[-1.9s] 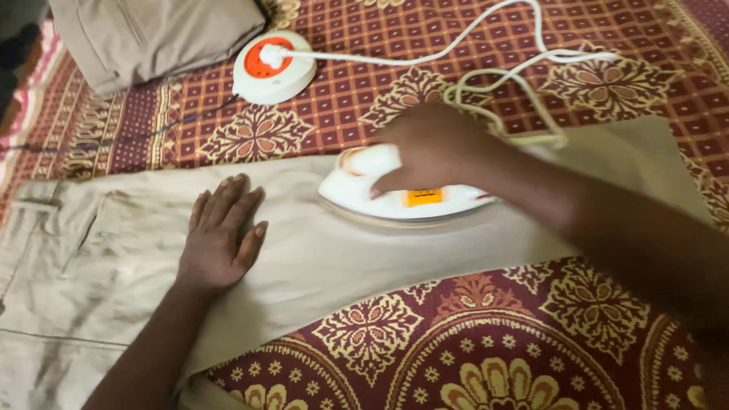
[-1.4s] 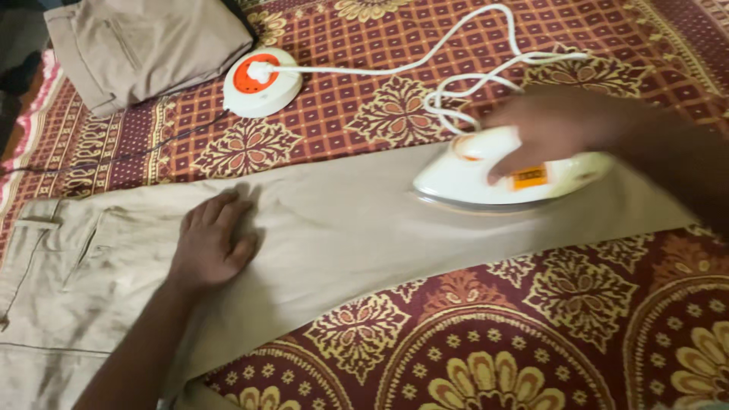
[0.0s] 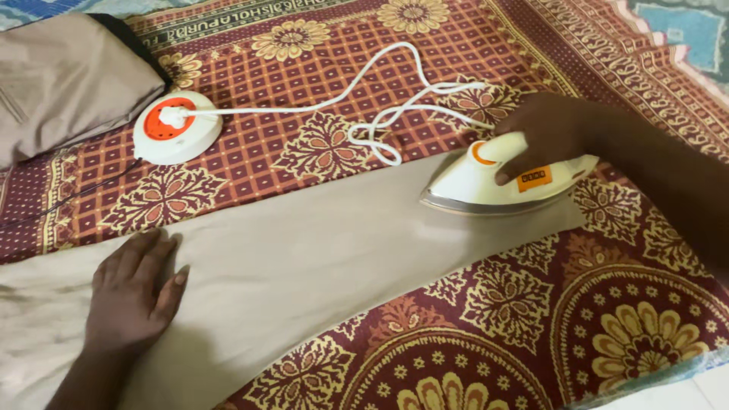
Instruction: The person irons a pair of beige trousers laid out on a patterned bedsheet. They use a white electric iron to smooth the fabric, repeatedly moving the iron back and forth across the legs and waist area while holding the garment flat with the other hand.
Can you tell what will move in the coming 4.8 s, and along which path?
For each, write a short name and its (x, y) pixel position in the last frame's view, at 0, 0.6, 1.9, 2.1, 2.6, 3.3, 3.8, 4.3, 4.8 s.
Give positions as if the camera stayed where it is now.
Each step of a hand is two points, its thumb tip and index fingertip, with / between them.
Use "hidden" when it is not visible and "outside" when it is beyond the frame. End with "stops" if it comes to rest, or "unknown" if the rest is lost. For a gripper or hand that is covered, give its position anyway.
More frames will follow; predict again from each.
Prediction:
white electric iron: (509, 179) (315, 224) (435, 219) (495, 213) (393, 235) (340, 231) (334, 235) (279, 217) (222, 215)
left hand: (182, 273)/(171, 234) (177, 270)/(166, 236) (183, 271)/(177, 239) (182, 272)/(173, 242) (183, 272)/(172, 245) (156, 268)/(140, 238) (132, 263)/(123, 241) (80, 250)/(66, 231) (57, 253)/(44, 247)
right hand: (499, 187)/(494, 155) (288, 242)/(297, 195) (413, 229)/(391, 194) (476, 221)/(482, 196) (376, 248)/(382, 220) (292, 221)/(335, 191) (298, 241)/(311, 198) (230, 218)/(272, 190) (167, 217)/(225, 191)

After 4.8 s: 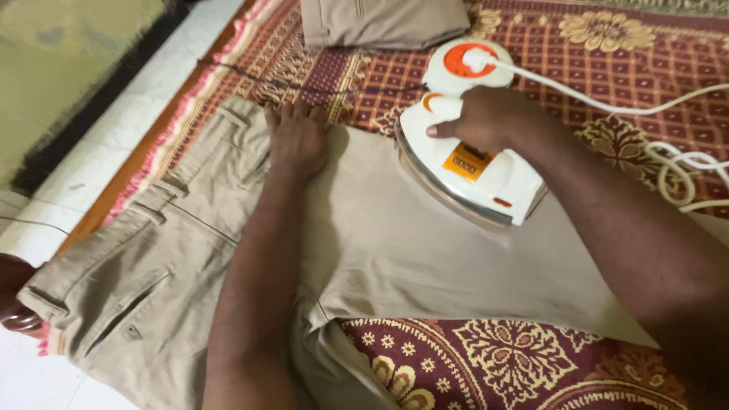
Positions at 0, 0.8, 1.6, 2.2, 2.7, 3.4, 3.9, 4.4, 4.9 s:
white electric iron: (469, 159) (474, 187) (468, 174) (407, 166) (480, 217) (474, 231) (480, 242) (371, 222) (361, 217)
left hand: (332, 123)/(323, 114) (321, 116)/(314, 105) (322, 107)/(312, 105) (322, 101)/(314, 99) (322, 107)/(314, 105) (273, 134)/(242, 94) (219, 146)/(174, 139) (192, 139)/(168, 139) (180, 151)/(163, 167)
right hand: (433, 137)/(480, 139) (430, 165)/(448, 155) (428, 151)/(485, 161) (373, 144)/(419, 152) (445, 207)/(446, 190) (440, 220)/(447, 196) (442, 240)/(450, 219) (332, 219)/(358, 210) (322, 213)/(356, 202)

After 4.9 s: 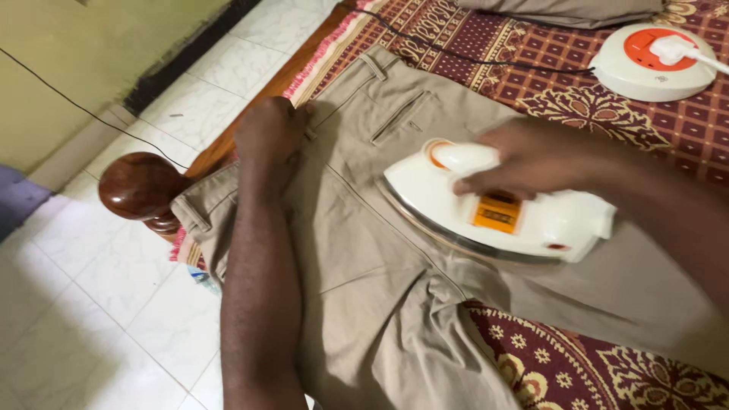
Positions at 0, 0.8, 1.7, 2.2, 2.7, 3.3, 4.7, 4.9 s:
white electric iron: (497, 205) (402, 167) (483, 231) (435, 201) (466, 240) (563, 291) (509, 225) (435, 187)
left hand: (312, 109)/(291, 122) (298, 99)/(287, 112) (296, 100)/(286, 116) (290, 98)/(277, 113) (293, 105)/(280, 117) (299, 107)/(283, 119) (293, 105)/(281, 120) (286, 108)/(278, 120)
right hand: (457, 192)/(491, 188) (360, 140)/(377, 138) (436, 211)/(462, 212) (387, 176)/(416, 186) (416, 223)/(444, 217) (519, 273)/(530, 246) (459, 207)/(492, 191) (394, 165)/(417, 147)

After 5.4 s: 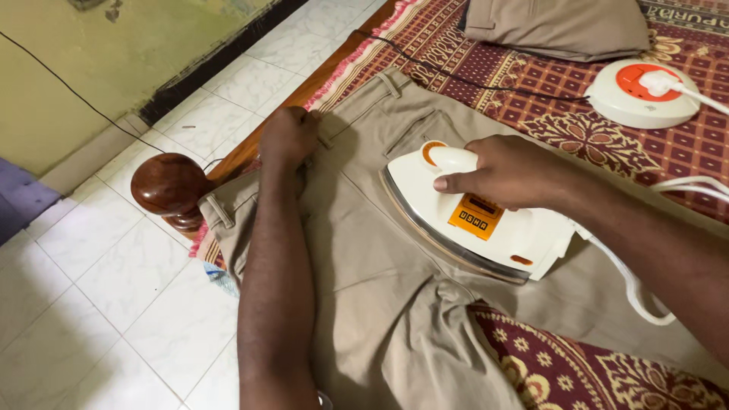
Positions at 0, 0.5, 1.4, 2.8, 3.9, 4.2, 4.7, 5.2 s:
white electric iron: (478, 212) (382, 154) (449, 189) (447, 156) (589, 205) (551, 185) (569, 187) (604, 201)
left hand: (317, 115)/(307, 126) (297, 127)/(291, 114) (299, 133)/(293, 119) (335, 136)/(343, 117) (378, 105)/(378, 95) (377, 112)/(378, 100) (384, 112)/(384, 100) (386, 113)/(387, 102)
right hand: (439, 187)/(469, 184) (340, 120)/(377, 129) (406, 161)/(419, 158) (417, 128)/(453, 130) (548, 170)/(568, 157) (512, 155)/(545, 139) (532, 158)/(575, 149) (573, 177)/(596, 164)

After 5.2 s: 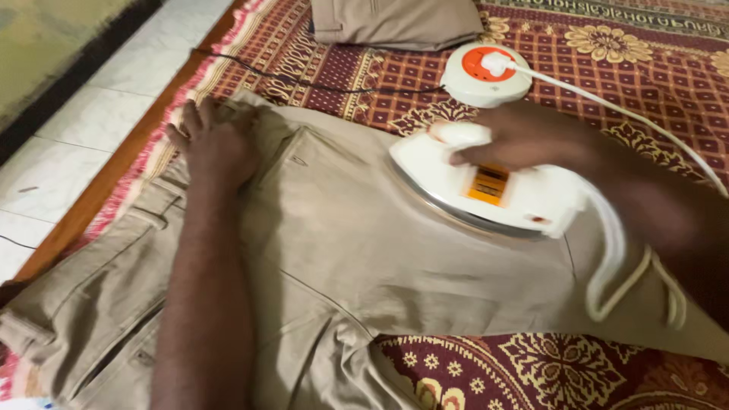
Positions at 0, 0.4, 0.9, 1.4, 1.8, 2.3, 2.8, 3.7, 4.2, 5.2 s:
white electric iron: (487, 182) (404, 157) (703, 269) (420, 156) (619, 239) (474, 233) (595, 299) (555, 305) (475, 273) (256, 150)
left hand: (256, 124)/(255, 110) (263, 121)/(262, 108) (258, 114)/(264, 101) (261, 123)/(262, 103) (260, 116)/(264, 98) (261, 119)/(262, 102) (254, 119)/(259, 104) (253, 122)/(257, 105) (252, 120)/(261, 108) (161, 157)/(155, 136)
right hand: (456, 165)/(474, 146) (365, 131)/(412, 139) (680, 244)/(694, 238) (391, 136)/(408, 112) (586, 222)/(589, 204) (446, 222)/(457, 217) (589, 303)/(555, 261) (524, 289)/(497, 248) (452, 266)/(441, 230) (199, 115)/(248, 124)

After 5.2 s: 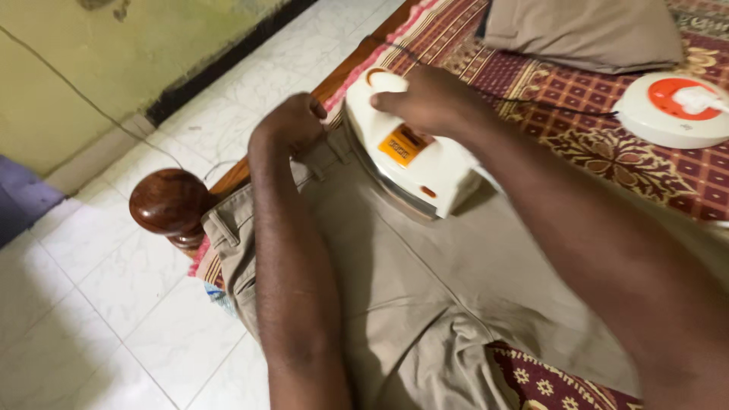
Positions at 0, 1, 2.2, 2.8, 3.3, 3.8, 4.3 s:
white electric iron: (408, 143) (427, 148) (492, 166) (506, 176) (525, 188) outside (511, 162)
left hand: (322, 135)/(321, 117) (331, 149)/(340, 133) (369, 132)/(368, 109) (375, 135)/(371, 112) (379, 126)/(377, 107) (397, 119)/(391, 95) (403, 128)/(405, 103)
right hand: (375, 105)/(407, 120) (396, 119)/(438, 136) (462, 130)/(495, 144) (479, 143)/(526, 164) (498, 155)/(523, 157) outside (482, 134)/(507, 144)

